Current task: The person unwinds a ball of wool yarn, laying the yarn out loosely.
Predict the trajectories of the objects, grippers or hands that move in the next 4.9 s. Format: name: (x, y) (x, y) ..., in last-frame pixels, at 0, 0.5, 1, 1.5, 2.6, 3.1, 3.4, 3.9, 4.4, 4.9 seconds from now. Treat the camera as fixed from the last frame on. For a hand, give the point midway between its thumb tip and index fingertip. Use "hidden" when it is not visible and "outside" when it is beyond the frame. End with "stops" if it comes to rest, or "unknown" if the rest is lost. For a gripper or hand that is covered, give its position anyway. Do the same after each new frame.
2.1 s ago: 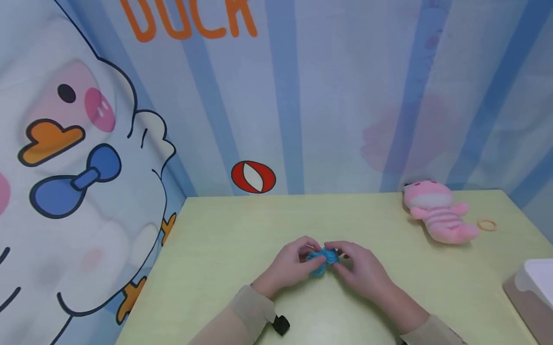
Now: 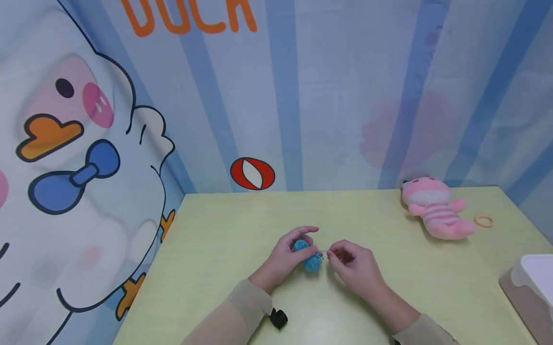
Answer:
ball of blue yarn: (308, 256) (300, 247) stops
left hand: (314, 232) (311, 234) (310, 233) (311, 234) (306, 230) (305, 229) (304, 229) (302, 227) (308, 231) (307, 231)
right hand: (324, 248) (329, 245) (338, 244) (348, 247) (365, 242) (370, 241) (374, 240) (374, 241) (352, 243) (315, 244)

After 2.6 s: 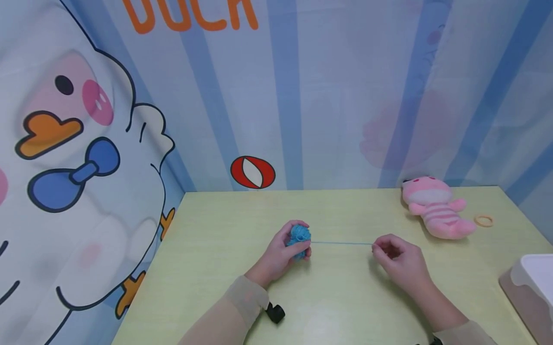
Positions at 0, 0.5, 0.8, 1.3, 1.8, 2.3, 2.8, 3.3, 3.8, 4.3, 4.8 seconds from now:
right hand: (365, 241) (370, 240) (375, 239) (375, 240) (352, 242) (315, 244) (326, 243) (336, 242) (344, 242) (355, 242) (365, 240)

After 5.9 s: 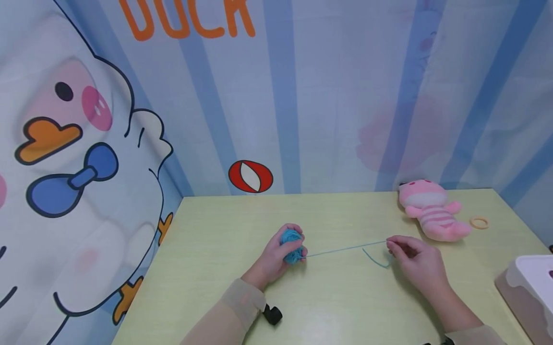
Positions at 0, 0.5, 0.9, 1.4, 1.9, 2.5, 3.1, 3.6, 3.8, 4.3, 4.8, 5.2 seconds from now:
right hand: (378, 237) (346, 243) (310, 252) (314, 252) (332, 246) (355, 240) (365, 237) (373, 237) (376, 237) (388, 234) (372, 234) (317, 239)

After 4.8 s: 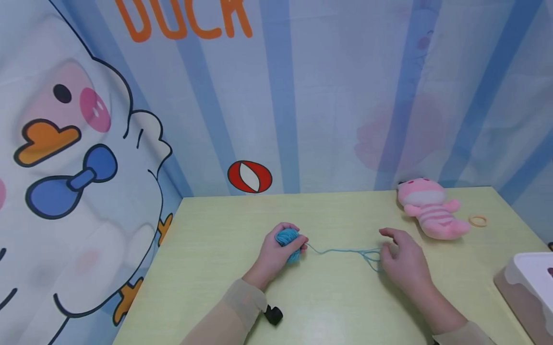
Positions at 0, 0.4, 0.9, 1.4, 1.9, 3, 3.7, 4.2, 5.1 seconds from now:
right hand: (371, 233) (317, 239) (317, 240) (345, 231) (365, 227) (384, 235) (319, 234) (317, 236) (365, 227)

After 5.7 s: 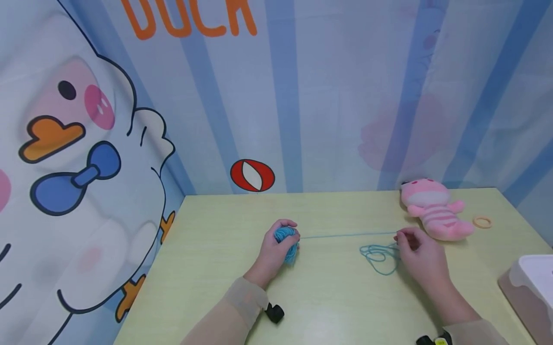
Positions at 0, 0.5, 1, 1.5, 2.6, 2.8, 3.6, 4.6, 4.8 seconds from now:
right hand: (389, 230) (380, 230) (320, 234) (312, 240) (352, 231) (359, 231) (386, 231) (347, 234) (317, 237)

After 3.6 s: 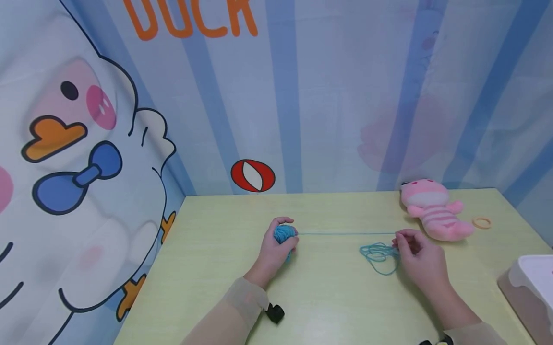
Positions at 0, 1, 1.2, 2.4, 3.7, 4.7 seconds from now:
right hand: (386, 231) (347, 234) (317, 237) (357, 229) (394, 237) (313, 244)

